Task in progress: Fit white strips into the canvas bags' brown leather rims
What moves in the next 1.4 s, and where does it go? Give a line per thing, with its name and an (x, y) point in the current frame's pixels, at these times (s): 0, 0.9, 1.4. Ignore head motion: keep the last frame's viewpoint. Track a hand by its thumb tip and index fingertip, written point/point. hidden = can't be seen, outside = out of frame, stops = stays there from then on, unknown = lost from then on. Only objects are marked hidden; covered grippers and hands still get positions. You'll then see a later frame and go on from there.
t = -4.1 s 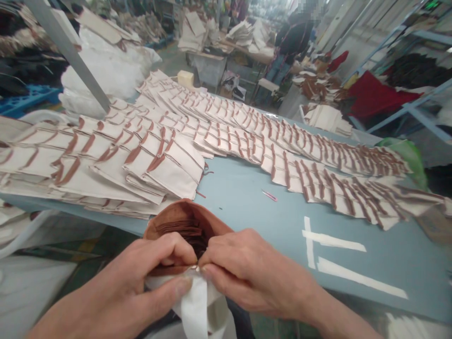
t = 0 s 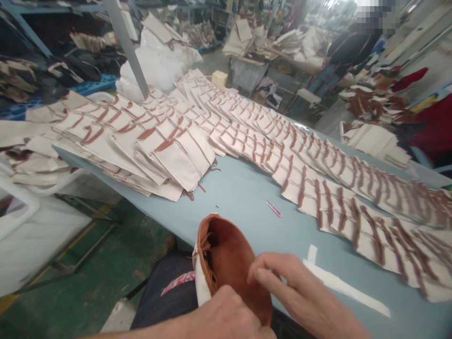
canvas bag with brown leather rim: (226, 268) (233, 276) (234, 286)
right hand: (249, 271)/(255, 295) (228, 258)/(243, 274) (212, 266)/(226, 291)

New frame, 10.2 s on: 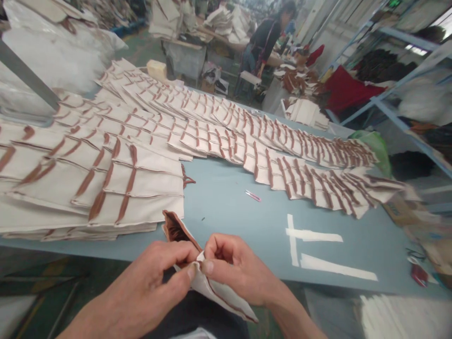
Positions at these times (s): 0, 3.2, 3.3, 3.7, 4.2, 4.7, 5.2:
canvas bag with brown leather rim: (198, 268) hidden hidden (197, 255) (207, 271) (233, 293) (238, 317)
white strip: (292, 240) (259, 238) (241, 225) (208, 239) (219, 247) (233, 265) (234, 293)
right hand: (191, 273)/(212, 268) (266, 216)/(253, 229) (249, 213)/(241, 224) (205, 224)/(212, 236) (226, 228)/(216, 258) (238, 240)/(229, 279) (245, 289)/(229, 310)

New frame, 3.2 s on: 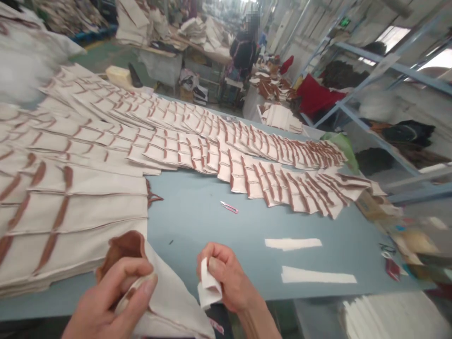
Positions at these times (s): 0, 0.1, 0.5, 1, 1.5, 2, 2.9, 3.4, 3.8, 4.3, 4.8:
canvas bag with brown leather rim: hidden hidden (114, 332) outside outside outside outside outside outside outside (136, 337)
white strip: (209, 285) (180, 272) (90, 325) (121, 336) outside outside outside outside outside outside outside
right hand: (210, 261)/(207, 269) (186, 261)/(189, 267) (102, 301)/(134, 303) (137, 301)/(139, 335) (162, 311)/outside outside outside outside outside (129, 337)/outside (131, 334)/outside

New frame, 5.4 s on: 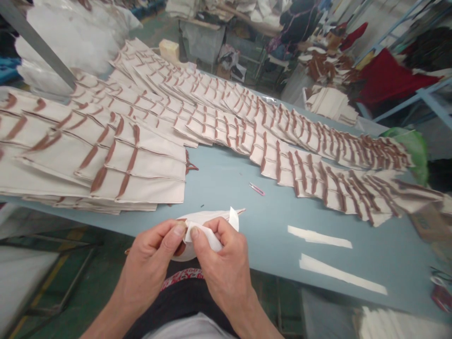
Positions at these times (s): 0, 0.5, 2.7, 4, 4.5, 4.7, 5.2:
canvas bag with brown leather rim: (194, 235) (195, 232) (131, 283) (170, 274) (173, 272) (172, 271) (165, 274)
white strip: (206, 236) (208, 236) (138, 321) (158, 327) (165, 324) (161, 325) (155, 274)
left hand: (184, 224)/(182, 248) (191, 233)/(194, 237) unknown
right hand: (195, 226)/(201, 245) (196, 226)/(202, 242) (143, 293)/(150, 268) (195, 289)/(192, 303) (190, 289)/(184, 296) (189, 282)/(184, 292) (191, 238)/(188, 247)

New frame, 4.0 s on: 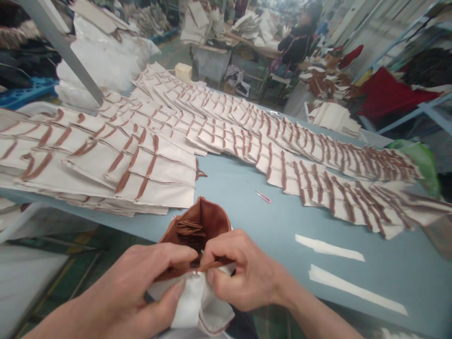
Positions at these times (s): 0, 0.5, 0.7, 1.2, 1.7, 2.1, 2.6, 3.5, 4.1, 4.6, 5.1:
canvas bag with brown leather rim: (196, 259) (198, 258) (196, 258) (189, 261) (158, 232) (160, 235) (161, 242) (154, 277) (141, 311) (149, 316) (173, 293)
white strip: (189, 301) (194, 301) (190, 302) (181, 261) (187, 231) (192, 242) (190, 239) (174, 280) outside outside outside
left hand: (177, 270)/(195, 269) (193, 265)/(182, 288) (193, 268)/(176, 294) (179, 227)/(161, 255) (176, 222)/(169, 248) (180, 226)/(168, 253) (181, 233)/(166, 260) (158, 242)/(129, 272) (150, 323)/outside unknown
right hand: (218, 273)/(217, 284) (214, 274)/(209, 279) (211, 269)/(207, 276) (212, 229)/(210, 238) (193, 233)/(199, 219) (190, 252)/(193, 262) (197, 234)/(205, 255) (226, 262)/(225, 258) outside/(164, 315) outside/(172, 328) (159, 338)/(178, 322)

